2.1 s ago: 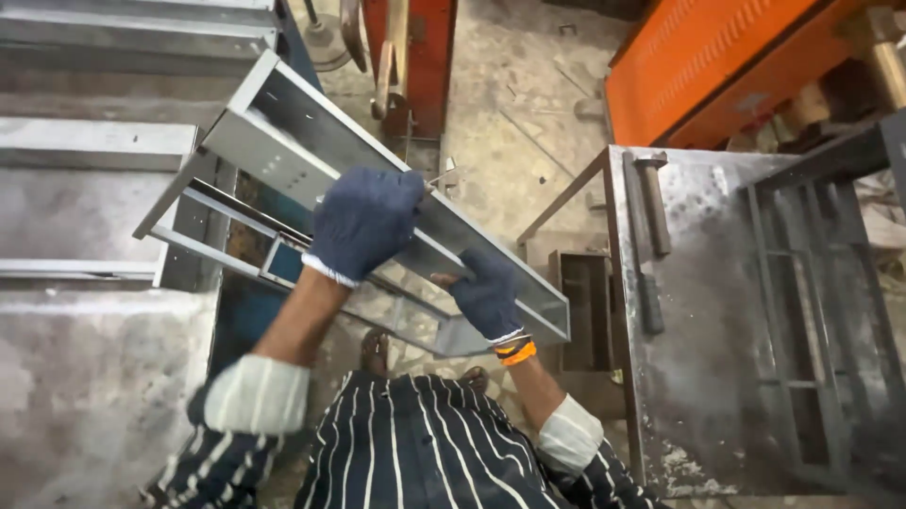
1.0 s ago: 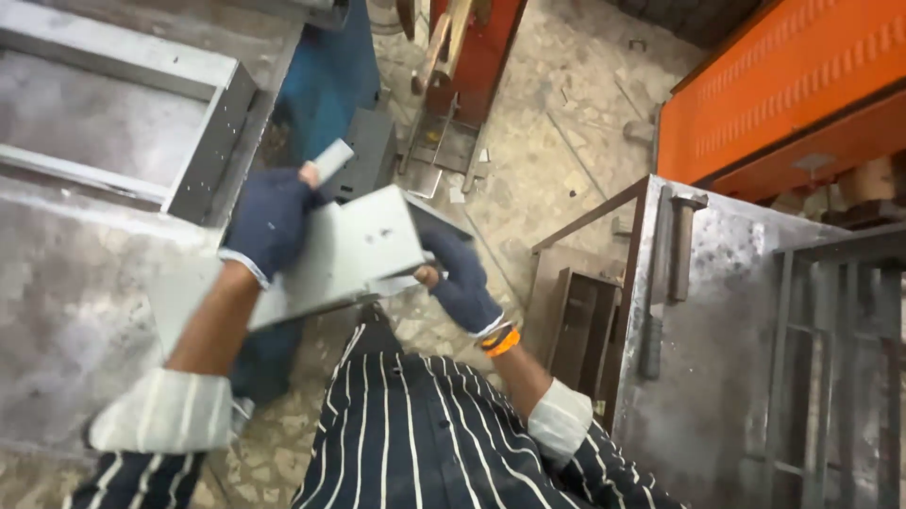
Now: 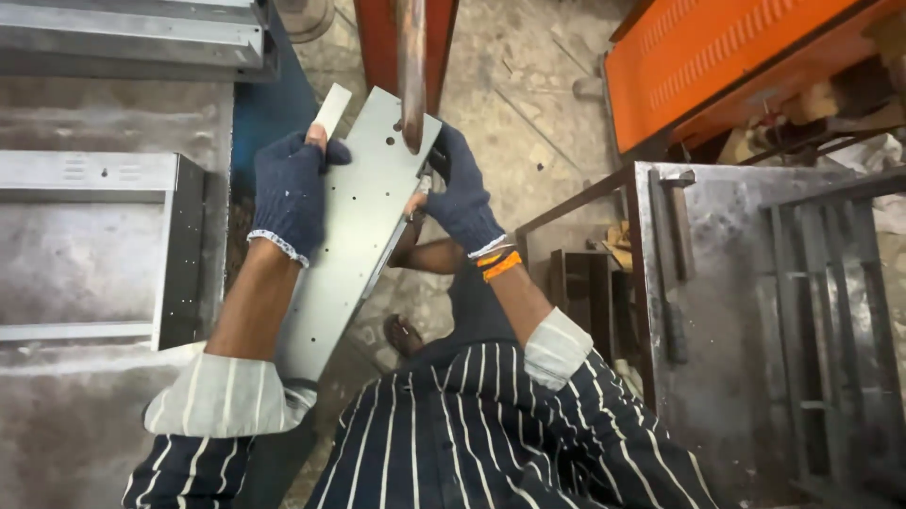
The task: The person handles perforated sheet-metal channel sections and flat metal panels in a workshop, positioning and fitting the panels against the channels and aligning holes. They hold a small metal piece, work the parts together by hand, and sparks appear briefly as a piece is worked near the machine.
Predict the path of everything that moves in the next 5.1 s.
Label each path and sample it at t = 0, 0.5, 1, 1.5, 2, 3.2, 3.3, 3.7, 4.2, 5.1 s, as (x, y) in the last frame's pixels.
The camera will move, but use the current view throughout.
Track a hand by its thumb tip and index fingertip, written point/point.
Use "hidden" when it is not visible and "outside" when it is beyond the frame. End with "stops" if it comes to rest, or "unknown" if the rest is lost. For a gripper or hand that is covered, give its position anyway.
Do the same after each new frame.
grey sheet-metal frame: (354, 233) (356, 228) (357, 226) (350, 236) (353, 237) (345, 248) (344, 245) (343, 251) stops
small flat metal strip: (330, 112) (341, 135) (459, 176) (445, 132) (446, 127) (442, 145) (442, 145) (438, 142) (440, 148) (438, 150)
left hand: (318, 126)/(343, 160) (323, 157)/(349, 174) (362, 184)/(339, 118) (361, 163)/(352, 124) (362, 162)/(350, 126) (359, 169)/(355, 134) (359, 170)/(355, 136) (354, 174)/(350, 142) stops
right hand: (400, 209)/(429, 123) (407, 201)/(445, 134) (470, 199)/(466, 184) (457, 144)/(450, 125) (431, 180)/(432, 110) (393, 183)/(432, 125) (393, 185)/(431, 124) (434, 169)/(428, 132) (433, 157)/(429, 140) (432, 157)/(431, 141)

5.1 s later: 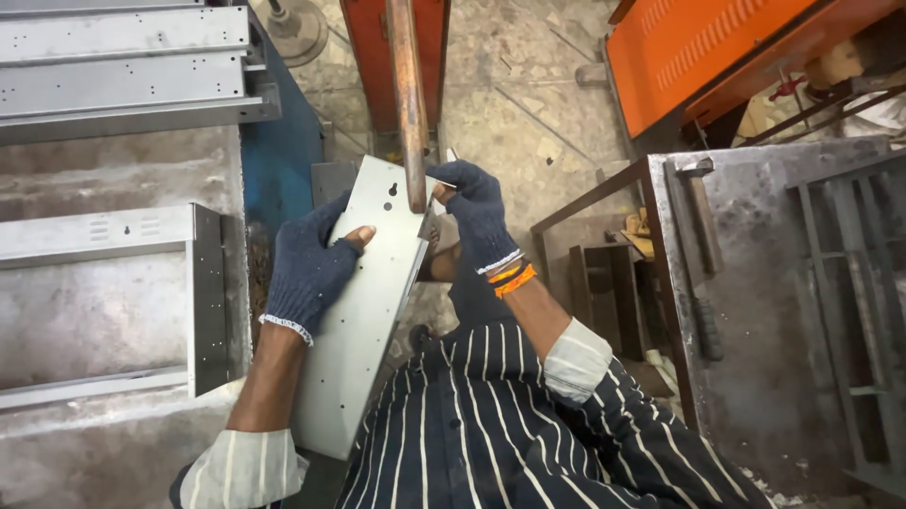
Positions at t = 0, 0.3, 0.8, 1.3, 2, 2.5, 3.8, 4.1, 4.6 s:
grey sheet-metal frame: (361, 304) (362, 308) (359, 304) (352, 308) (361, 296) (313, 303) (464, 437) (580, 487) (719, 471)
small flat metal strip: (443, 182) (443, 182) (444, 179) (442, 192) (449, 175) hidden (550, 361) (658, 426) (698, 245)
left hand: (368, 229)/(355, 195) (369, 229)/(354, 197) (367, 229)/(356, 195) (364, 227)/(353, 189) (369, 211)/(361, 175) (362, 199)/(342, 202) (534, 365)/(531, 351) (651, 441)/(619, 430) (713, 267)/(697, 266)
right hand: (437, 190)/(435, 174) (437, 188)/(433, 175) (439, 199)/(434, 174) (406, 233)/(434, 178) (416, 218)/(442, 161) (421, 274)/(439, 214) (569, 360)/(565, 348) (618, 487)/(611, 449) (720, 494)/(746, 484)

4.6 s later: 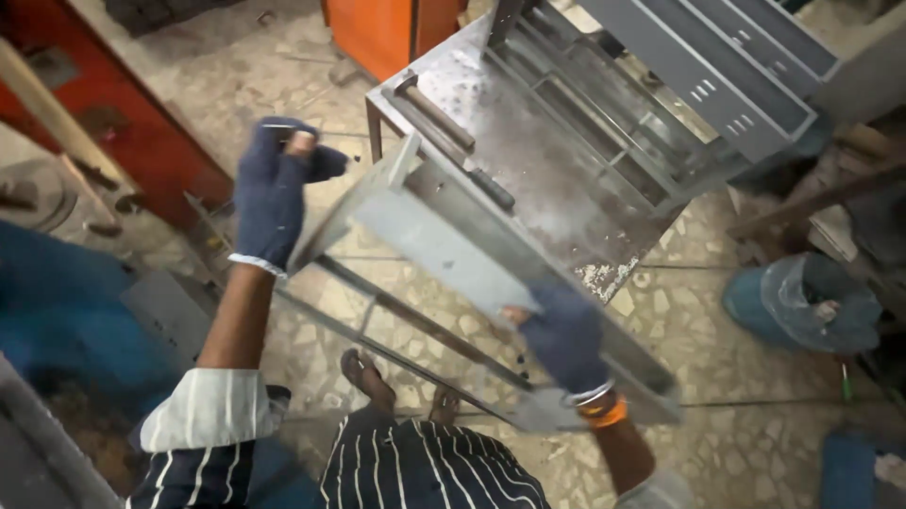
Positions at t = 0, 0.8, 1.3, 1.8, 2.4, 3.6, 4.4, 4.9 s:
grey sheet-metal frame: (460, 290) (609, 110) (621, 95) (634, 88) (582, 78) stops
small flat metal strip: (283, 129) (363, 185) (375, 164) (380, 186) (428, 182) (382, 198) hidden hidden
left hand: (305, 138)/(315, 147) (374, 185)/(388, 214) (386, 165)/(399, 177) (392, 186)/(400, 188) (433, 180)/(438, 196) (386, 198)/(397, 208) (44, 442)/(37, 458) (111, 432)/(108, 443)
right hand: (505, 308)/(521, 287) (558, 56)/(574, 25) (582, 52)/(583, 16) (588, 41)/(598, 4) (543, 178)/(588, 136) (434, 168)/(436, 162) (182, 319)/(175, 315) (233, 314)/(226, 308)

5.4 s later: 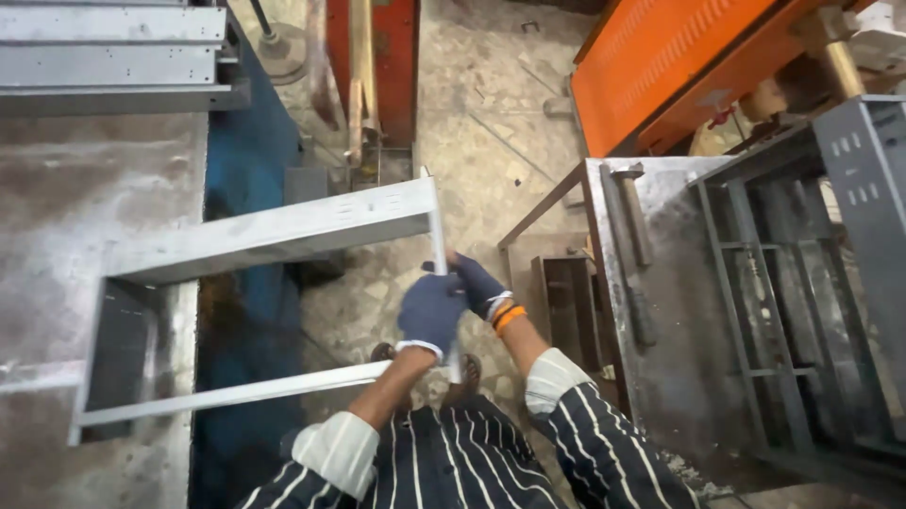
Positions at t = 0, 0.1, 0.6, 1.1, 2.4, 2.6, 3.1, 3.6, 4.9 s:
grey sheet-metal frame: (269, 311) (319, 309) (548, 317) (478, 289) (357, 208) (360, 204) (357, 194) (363, 197) (390, 220)
small flat metal strip: (433, 267) (440, 274) (487, 314) (434, 328) (317, 147) (327, 147) (334, 136) (335, 139) (332, 157)
left hand: (458, 293)/(458, 289) (504, 296)/(501, 288) (498, 312)/(504, 343) (449, 326)/(456, 350) (321, 150)/(321, 134) (336, 146)/(339, 123) (349, 132)/(346, 107) (343, 145)/(350, 114) (347, 147)/(354, 132)
right hand: (446, 255)/(436, 246) (485, 243)/(453, 242) (523, 265)/(499, 249) (459, 237)/(434, 228) (394, 242)/(405, 148) (394, 240)/(405, 148) (395, 238)/(406, 149) (397, 235)/(402, 147) (397, 247)/(393, 162)

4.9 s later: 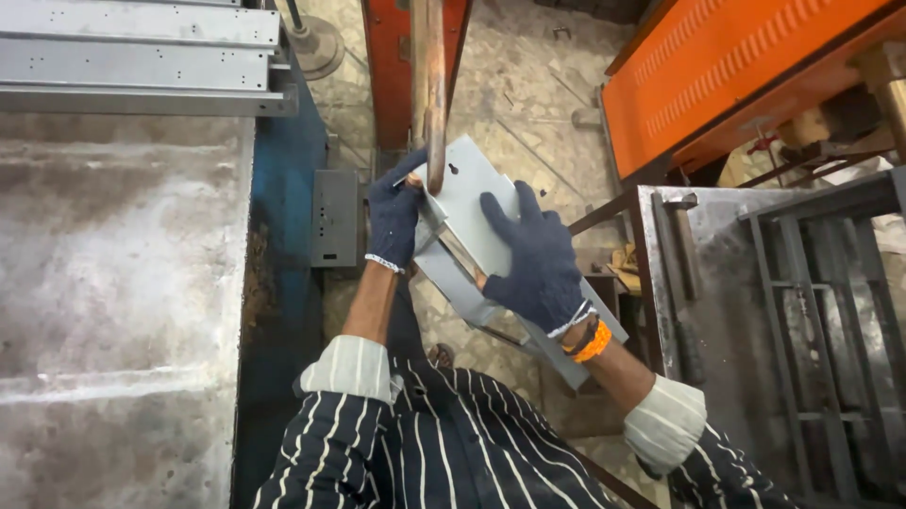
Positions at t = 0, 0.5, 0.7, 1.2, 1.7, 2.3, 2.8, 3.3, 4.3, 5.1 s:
grey sheet-metal frame: (495, 262) (497, 260) (495, 259) (497, 264) (494, 265) (499, 259) (502, 251) (532, 226) (529, 222) (506, 266)
small flat metal strip: (403, 181) (410, 180) (412, 185) (417, 182) (416, 183) (417, 173) (408, 171) (419, 204) (415, 193) (437, 193)
left hand: (421, 172)/(426, 155) (427, 181)/(426, 156) (445, 221)/(422, 160) (456, 209)/(428, 164) (455, 211)/(427, 165) (463, 197)/(427, 155) (455, 197)/(420, 155) (466, 222)/(420, 178) (465, 219)/(413, 174) (469, 243)/(451, 172)
right hand: (482, 281)/(485, 196) (482, 283)/(489, 196) (483, 284)/(490, 197) (482, 282)/(492, 199) (481, 287)/(490, 201) (474, 271)/(490, 192) (480, 267)/(488, 188) (516, 255)/(494, 181) (508, 254)/(492, 182) (478, 276)/(538, 196)

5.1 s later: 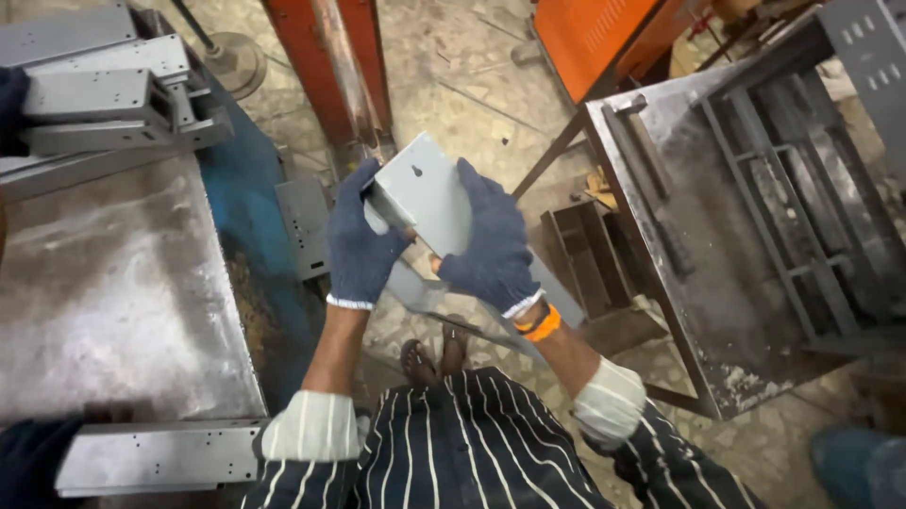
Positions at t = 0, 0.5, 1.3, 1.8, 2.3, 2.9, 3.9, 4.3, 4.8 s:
grey sheet-metal frame: (460, 240) (591, 297) (633, 256) (628, 255) (570, 249) (562, 280) (463, 309) (478, 356) (458, 363)
small flat metal strip: (368, 189) (474, 224) (553, 165) (573, 170) (625, 223) (533, 248) (351, 251) (441, 294) (407, 294)
left hand: (418, 229)/(374, 165) (463, 240)/(467, 227) (540, 171)/(537, 182) (558, 174)/(550, 185) (604, 241)/(605, 227) (516, 263)/(514, 259) (337, 275)/(348, 276) (419, 308)/(432, 320) (387, 311)/(411, 328)
right hand: (436, 258)/(469, 162) (543, 307)/(597, 217) (748, 301)/(817, 213) (762, 317)/(816, 240) (604, 295)/(617, 271) (606, 316)/(614, 306) (504, 327)/(503, 304) (552, 335)/(546, 302) (528, 289)/(503, 241)

